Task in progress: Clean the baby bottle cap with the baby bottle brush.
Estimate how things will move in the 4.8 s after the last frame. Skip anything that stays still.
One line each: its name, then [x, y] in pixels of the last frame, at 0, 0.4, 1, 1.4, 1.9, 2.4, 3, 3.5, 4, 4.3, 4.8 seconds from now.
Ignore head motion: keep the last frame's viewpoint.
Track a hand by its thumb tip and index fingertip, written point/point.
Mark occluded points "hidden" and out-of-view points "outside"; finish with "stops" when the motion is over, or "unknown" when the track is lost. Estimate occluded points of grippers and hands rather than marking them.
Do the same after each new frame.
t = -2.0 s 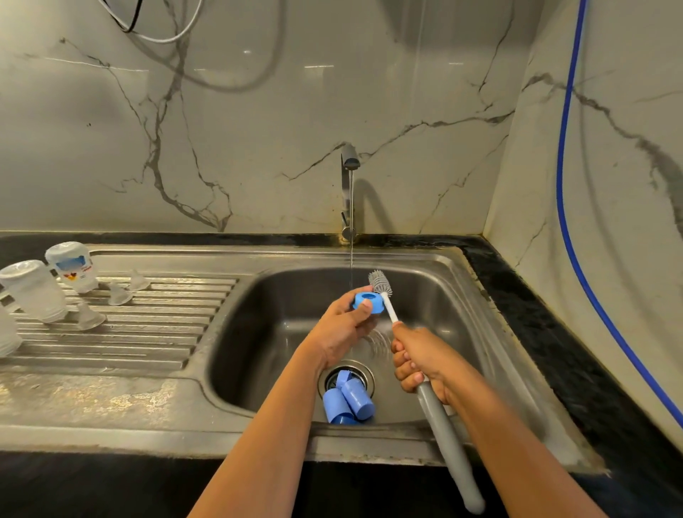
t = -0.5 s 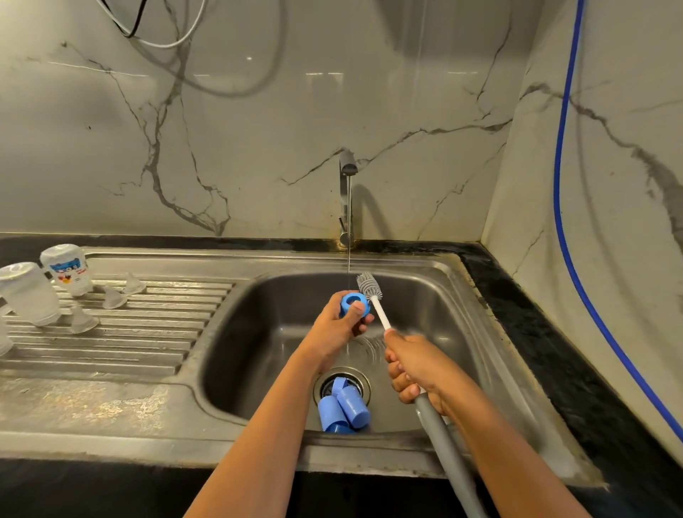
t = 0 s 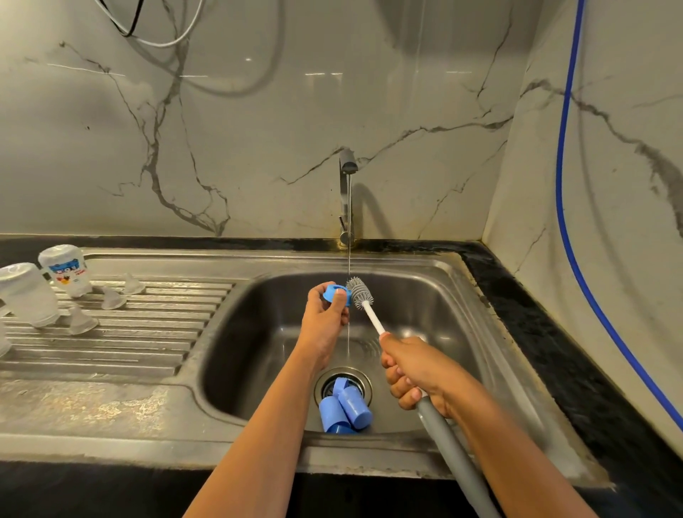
grey and white bottle brush: [422, 399] [424, 398] [424, 396] [426, 391] [429, 397] [428, 400] [428, 397] [426, 381] [423, 384] [424, 382] [418, 395]
bright blue bottle cap ring: [337, 296] [340, 292] [337, 296] [351, 299] [341, 295] [338, 300] [339, 299] [348, 272] [346, 258] [343, 263] [337, 282]
left hand: [341, 292]/[340, 286] [335, 287]/[343, 277] [340, 293]/[334, 287] [346, 296]/[356, 286] [337, 287]/[346, 287] [335, 291]/[338, 287] [334, 290]/[345, 289] [353, 268]/[348, 270] [341, 244]/[348, 254] [336, 257]/[353, 264] [321, 270]/[348, 284]
right hand: [381, 336]/[390, 361] [380, 331]/[392, 355] [379, 330]/[390, 355] [386, 326]/[395, 350] [380, 327]/[391, 354] [382, 333]/[390, 361] [383, 331]/[390, 356] [404, 317]/[406, 336] [397, 324]/[398, 342] [394, 321]/[399, 342] [371, 337]/[384, 359]

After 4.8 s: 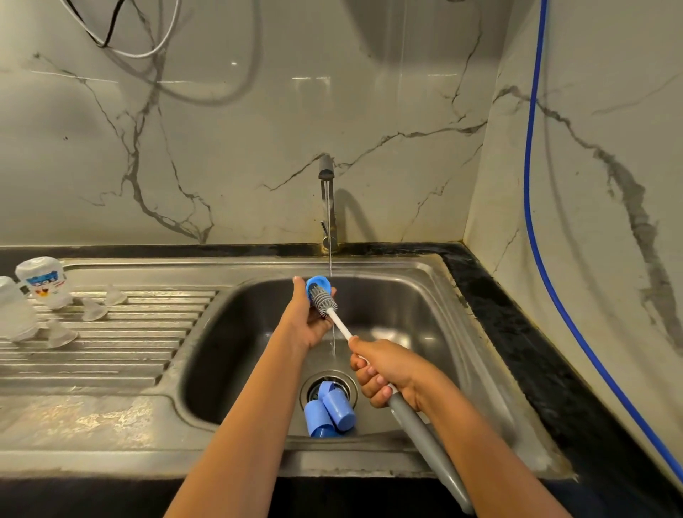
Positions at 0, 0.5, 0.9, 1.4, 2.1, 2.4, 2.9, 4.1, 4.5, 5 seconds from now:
grey and white bottle brush: [394, 396] [388, 402] [385, 380] [392, 393] [392, 405] [391, 398] [387, 402] [382, 398] [386, 398] [393, 399]
bright blue bottle cap ring: [318, 287] [315, 302] [312, 305] [317, 303] [317, 303] [320, 298] [323, 301] [309, 305] [318, 305] [318, 305]
left hand: [302, 275]/[330, 289] [301, 290]/[328, 304] [297, 293]/[326, 305] [305, 290]/[326, 305] [304, 289]/[323, 303] [308, 286]/[326, 299] [314, 284]/[330, 301] [296, 289]/[318, 299] [304, 291]/[330, 305] [305, 290]/[335, 303]
right hand: [349, 341]/[360, 363] [345, 350]/[357, 365] [335, 343]/[349, 349] [344, 343]/[353, 357] [346, 353]/[351, 377] [348, 334]/[352, 363] [350, 336]/[353, 357] [333, 351]/[344, 366] [345, 342]/[345, 367] [351, 341]/[354, 367]

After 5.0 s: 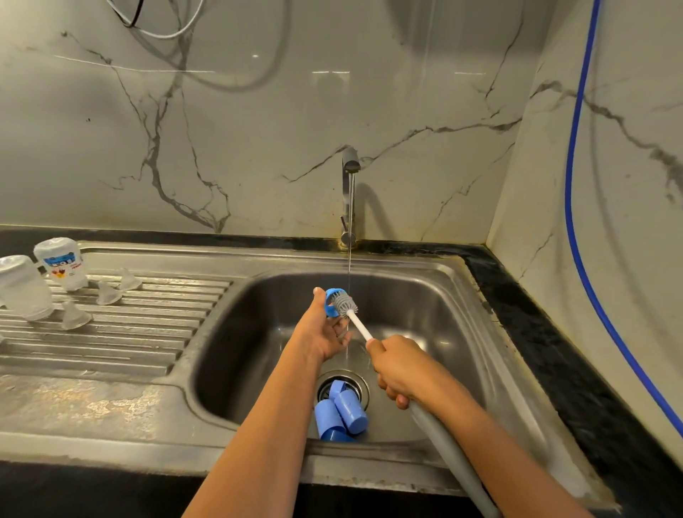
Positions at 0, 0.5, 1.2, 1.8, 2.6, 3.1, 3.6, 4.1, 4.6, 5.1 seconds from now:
grey and white bottle brush: [413, 406] [412, 409] [412, 394] [409, 382] stops
bright blue bottle cap ring: [335, 302] [338, 300] [354, 301] [349, 263] [345, 278] [346, 280] [355, 256] [345, 270] [345, 261] [343, 266]
left hand: [323, 286]/[352, 301] [326, 282]/[348, 299] [346, 289]/[370, 303] [359, 245]/[349, 264] [333, 276]/[350, 286] [335, 275]/[350, 284] [358, 254]/[350, 251] [338, 266]/[344, 266] [357, 253]/[338, 254] [336, 266]/[341, 266]
right hand: [370, 341]/[372, 370] [373, 343]/[375, 368] [370, 338]/[377, 355] [384, 324]/[390, 337] [389, 320]/[394, 337] [389, 319]/[393, 336] [390, 321]/[394, 336] [388, 322]/[390, 339] stops

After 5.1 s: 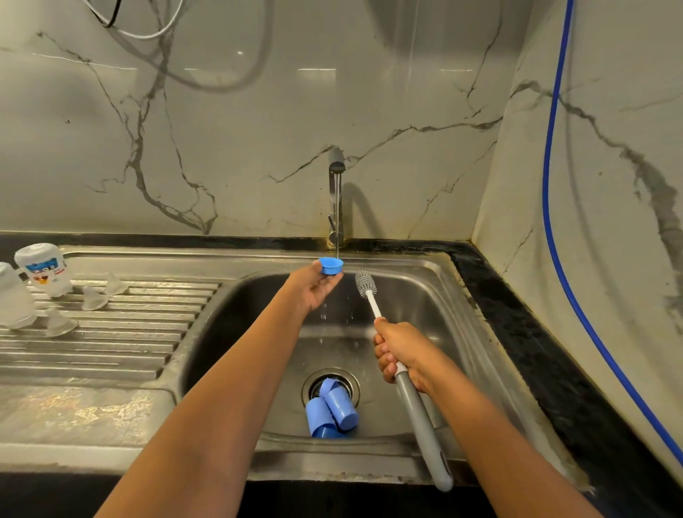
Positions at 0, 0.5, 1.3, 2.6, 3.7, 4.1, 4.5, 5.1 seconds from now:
grey and white bottle brush: [401, 375] [402, 375] [400, 375] [274, 361] [351, 355] [394, 367] [397, 371] [404, 372]
bright blue bottle cap ring: [331, 266] [333, 274] [327, 254] [136, 279] [148, 288] stops
periwinkle bottle cap ring: [328, 385] [328, 385] [328, 385] [328, 385] [328, 385] [328, 385] [329, 387] [334, 302]
left hand: [324, 265]/[330, 266] [325, 275]/[332, 277] [337, 256]/[323, 244] [146, 285]/[133, 267] [262, 289]/[256, 274] [310, 366]/[327, 353] [316, 389]/[327, 380] [334, 306]/[338, 306]
right hand: [375, 321]/[377, 338] [376, 320]/[377, 337] [371, 321]/[373, 338] [242, 324]/[242, 338] [321, 315]/[322, 329] [369, 346]/[371, 348] [369, 348]/[370, 351] [379, 334]/[377, 344]

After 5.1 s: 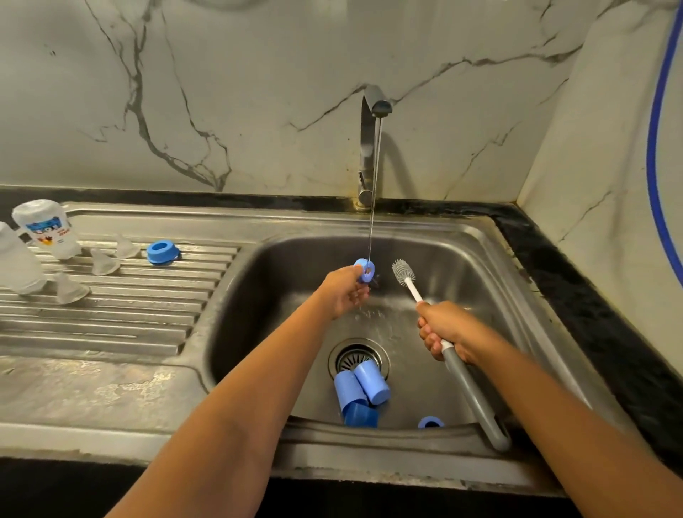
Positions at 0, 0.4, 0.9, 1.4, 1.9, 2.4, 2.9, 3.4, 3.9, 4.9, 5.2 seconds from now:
grey and white bottle brush: [448, 351] [444, 348] [452, 346] [450, 371] [458, 365] [464, 350] [453, 350] [453, 349] [465, 340] [458, 345] [451, 349]
periwinkle bottle cap ring: [364, 270] [371, 257] [354, 252] [346, 264] [349, 270] [361, 255] [352, 257] [349, 256] [370, 253] [375, 261] [349, 259]
left hand: [365, 275]/[369, 276] [371, 258]/[378, 256] [353, 245]/[360, 246] [352, 263]/[348, 255] [351, 263]/[350, 257] [358, 250]/[365, 250] [349, 246]/[354, 254] [346, 249]/[353, 252] [371, 245]/[382, 253] [365, 251]/[372, 255] [334, 249]/[343, 250]
right hand: [418, 308]/[419, 321] [412, 294]/[414, 311] [403, 293]/[408, 317] [401, 310]/[409, 343] [404, 306]/[414, 337] [421, 290]/[426, 320] [413, 291]/[416, 315] [413, 292]/[415, 315] [426, 281]/[430, 306] [423, 288]/[423, 306] [411, 295]/[414, 318]

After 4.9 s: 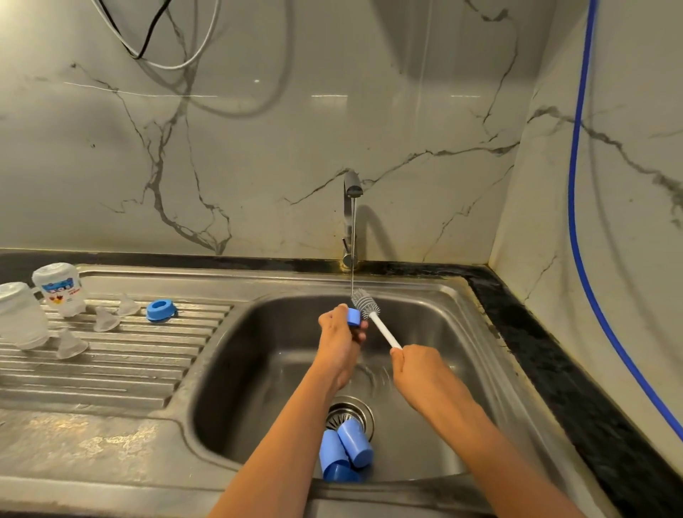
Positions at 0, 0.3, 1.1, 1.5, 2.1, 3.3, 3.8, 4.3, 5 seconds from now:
periwinkle bottle cap ring: [353, 317] [330, 315] [329, 316] [337, 318] [326, 322] [333, 318] [327, 323] [344, 318] [327, 319]
left hand: [345, 308]/[352, 311] [317, 306]/[326, 307] [332, 306]/[337, 313] [335, 311]/[334, 307] [337, 306]/[332, 316] [331, 303]/[351, 316] [339, 311]/[345, 318] [342, 306]/[350, 315] [337, 307]/[349, 312]
right hand: [395, 342]/[398, 359] [385, 349]/[390, 372] [382, 346]/[389, 365] [386, 348]/[392, 365] [383, 349]/[389, 369] [383, 349]/[387, 370] [383, 351]/[388, 372] [391, 348]/[395, 373] [385, 349]/[387, 374]

